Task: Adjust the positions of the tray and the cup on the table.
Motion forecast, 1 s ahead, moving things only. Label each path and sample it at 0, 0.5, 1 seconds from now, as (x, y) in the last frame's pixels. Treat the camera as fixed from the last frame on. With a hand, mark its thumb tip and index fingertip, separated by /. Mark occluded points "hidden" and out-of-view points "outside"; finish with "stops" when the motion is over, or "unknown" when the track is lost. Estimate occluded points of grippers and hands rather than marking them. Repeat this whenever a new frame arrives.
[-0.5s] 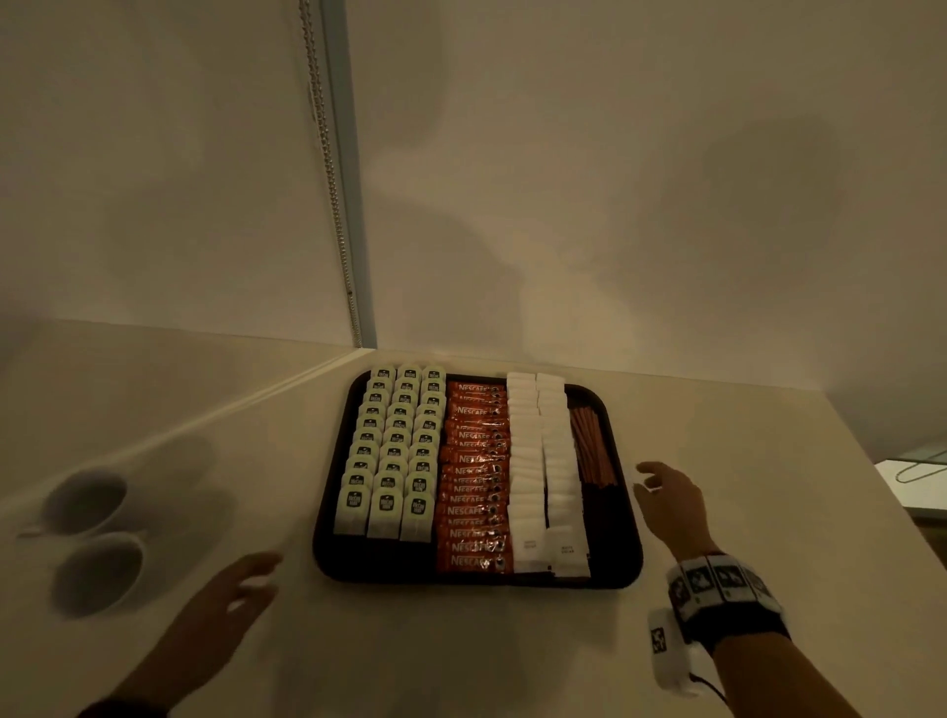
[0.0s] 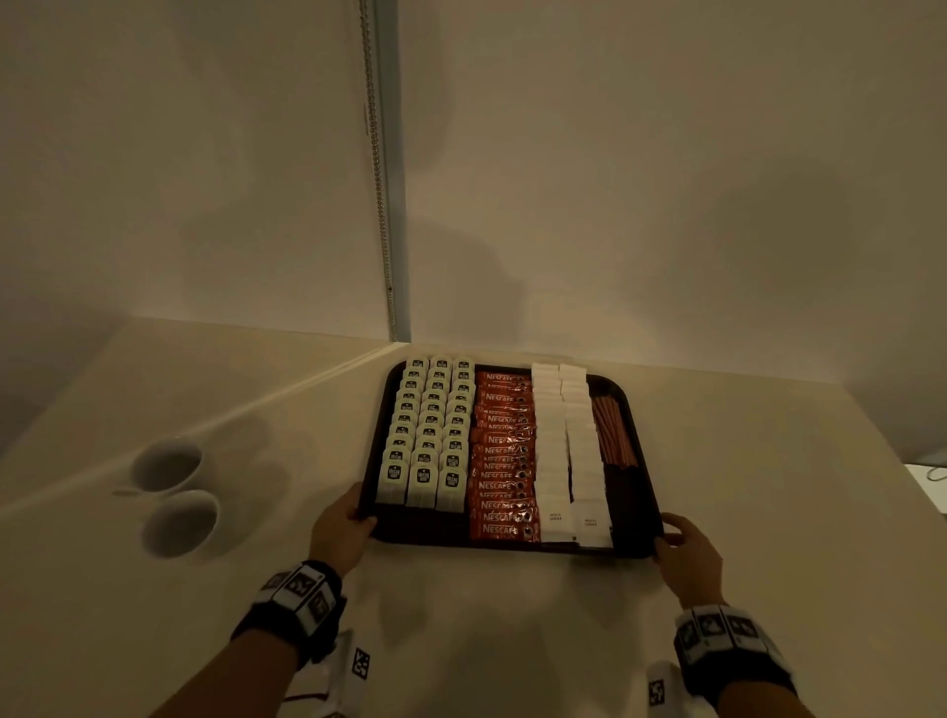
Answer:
black tray of drink sachets: (507, 457) (501, 489) (493, 505)
left hand: (367, 524)/(377, 490) (347, 570)/(361, 523) (335, 599)/(344, 545)
right hand: (657, 541)/(657, 521) (661, 585)/(660, 559) (660, 606)/(659, 578)

